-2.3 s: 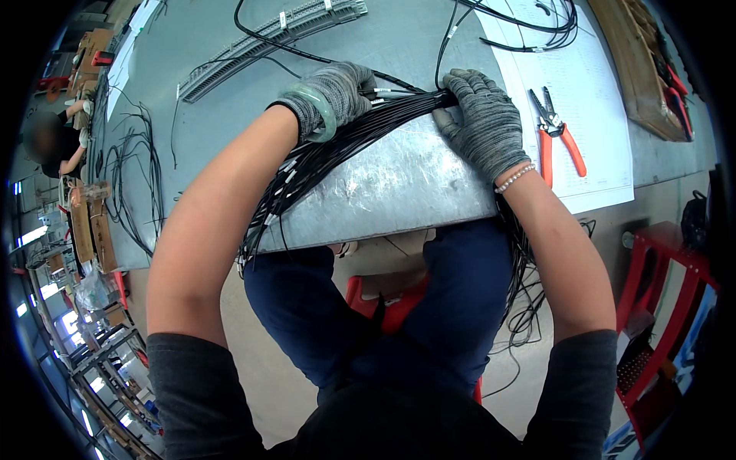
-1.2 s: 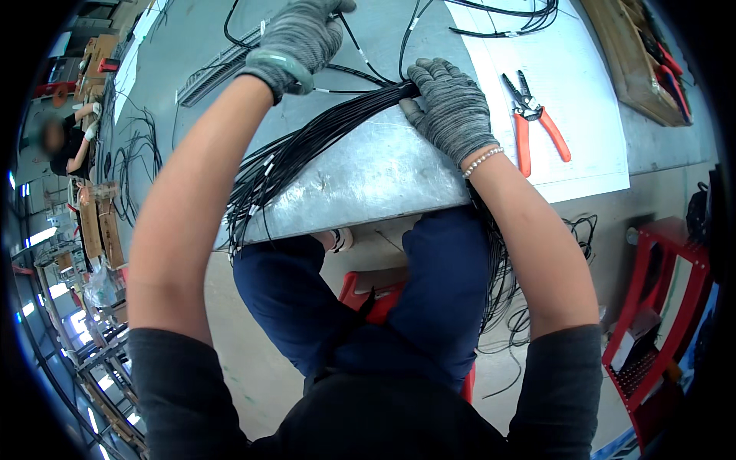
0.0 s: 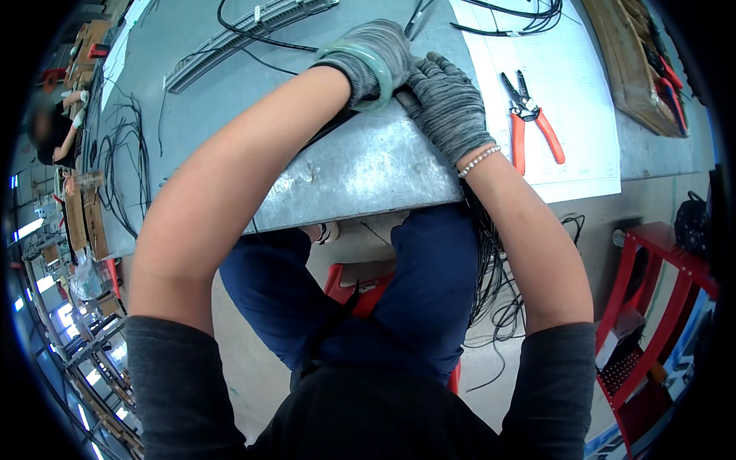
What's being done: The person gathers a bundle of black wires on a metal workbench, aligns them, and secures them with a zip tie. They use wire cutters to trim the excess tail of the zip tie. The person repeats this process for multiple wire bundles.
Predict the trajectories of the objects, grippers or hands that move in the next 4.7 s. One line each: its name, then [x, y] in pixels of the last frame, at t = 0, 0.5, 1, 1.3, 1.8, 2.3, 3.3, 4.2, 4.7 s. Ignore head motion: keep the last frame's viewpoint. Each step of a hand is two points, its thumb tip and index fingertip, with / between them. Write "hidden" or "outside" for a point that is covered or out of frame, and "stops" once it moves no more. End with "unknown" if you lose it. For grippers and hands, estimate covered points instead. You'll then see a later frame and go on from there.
black wire bundle: [339, 121] [369, 98] [366, 104] [375, 98] [349, 111] [337, 117] [387, 98] [386, 83] [391, 84]
left hand: [408, 55]/[395, 53] [372, 66]/[378, 56] [381, 66]/[378, 63] [393, 81]/[376, 84] [383, 150]/[378, 141] [263, 368]/[258, 364] [386, 109]/[376, 87] [384, 98]/[388, 80] [388, 102]/[392, 87]
right hand: [405, 94]/[406, 66] [408, 93]/[411, 68] [410, 93]/[414, 67] [406, 92]/[410, 67] [407, 107]/[389, 91] [406, 109]/[391, 92] [407, 107]/[395, 89] [406, 114]/[381, 103] [403, 130]/[395, 118]

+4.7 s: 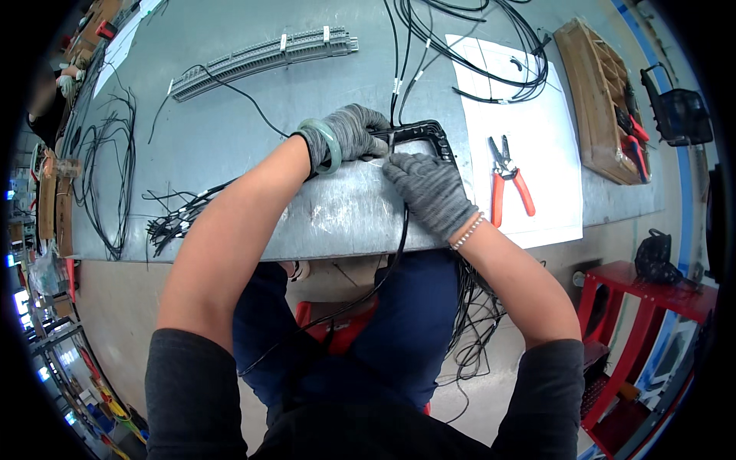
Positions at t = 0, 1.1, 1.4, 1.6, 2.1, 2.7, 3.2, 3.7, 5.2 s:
black wire bundle: [391, 136] [391, 129] [391, 130] [391, 129] [368, 141] [365, 144] [338, 149] [337, 149] [357, 145]
left hand: [386, 152]/[389, 138] [376, 138]/[370, 124] [373, 142]/[369, 126] [373, 139]/[371, 123] [359, 121]/[366, 117] [378, 124]/[357, 118] unknown
right hand: [398, 179]/[391, 167] [404, 134]/[409, 114] [403, 140]/[409, 116] [403, 139]/[410, 115] [397, 141]/[402, 119] [395, 144]/[404, 119] [392, 144]/[405, 120] stops

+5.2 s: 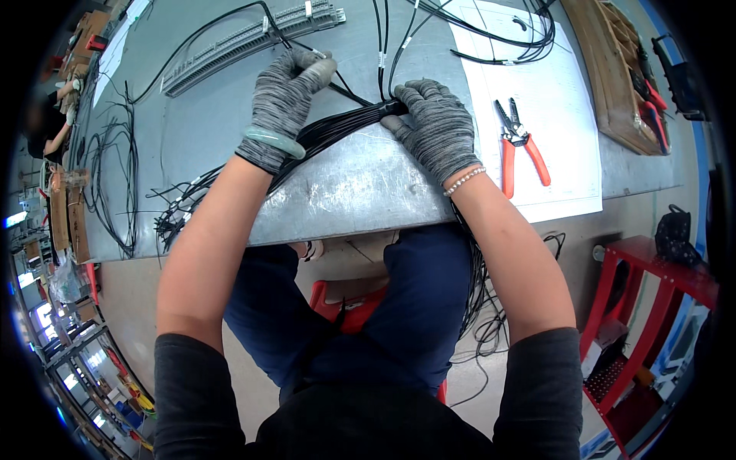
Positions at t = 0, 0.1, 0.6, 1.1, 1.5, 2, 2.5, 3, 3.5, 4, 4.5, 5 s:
black wire bundle: [351, 120] [350, 121] [347, 122] [354, 120] [383, 112] [372, 117] [368, 120] [366, 120] [391, 115] [392, 116] [386, 115] [384, 118]
left hand: [326, 62]/[319, 62] [319, 53]/[316, 56] [323, 61]/[334, 73] [360, 85]/[354, 93] [383, 79]/[366, 81] [389, 86]/[379, 80] [382, 73]/[381, 85] [398, 75]/[394, 80] [401, 82]/[401, 86] [401, 82]/[392, 89] [404, 81]/[395, 90] [390, 73]/[396, 78]
right hand: [387, 120]/[401, 91] [389, 120]/[402, 91] [386, 121]/[399, 93] [386, 123]/[400, 94] [387, 123]/[399, 94] [388, 122]/[399, 91] [389, 122]/[392, 89] [390, 124]/[389, 97] outside [379, 51]/[383, 60] [334, 34]/[347, 48] [353, 32]/[364, 48]

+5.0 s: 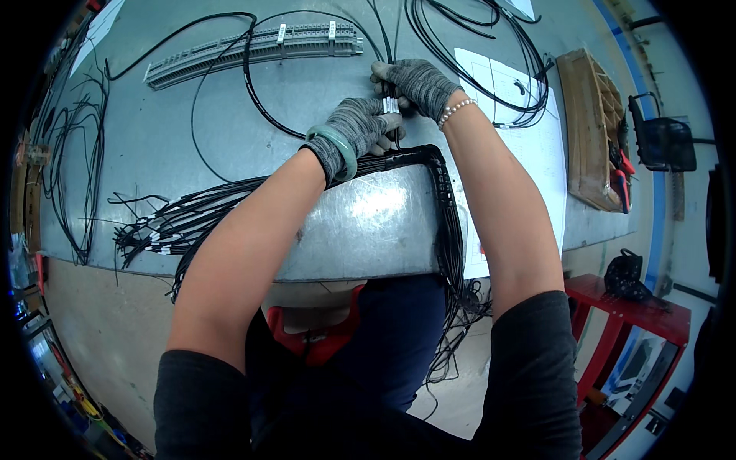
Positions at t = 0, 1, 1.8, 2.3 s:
black wire bundle: [382, 162] [365, 160] [353, 164] [360, 164]
left hand: [399, 119]/[400, 123] [399, 118]/[390, 124] [377, 128]/[384, 122] [379, 129]/[382, 129]
right hand: [372, 67]/[375, 85] [399, 167]/[398, 142] [396, 167]/[386, 143] [395, 168]/[395, 144]

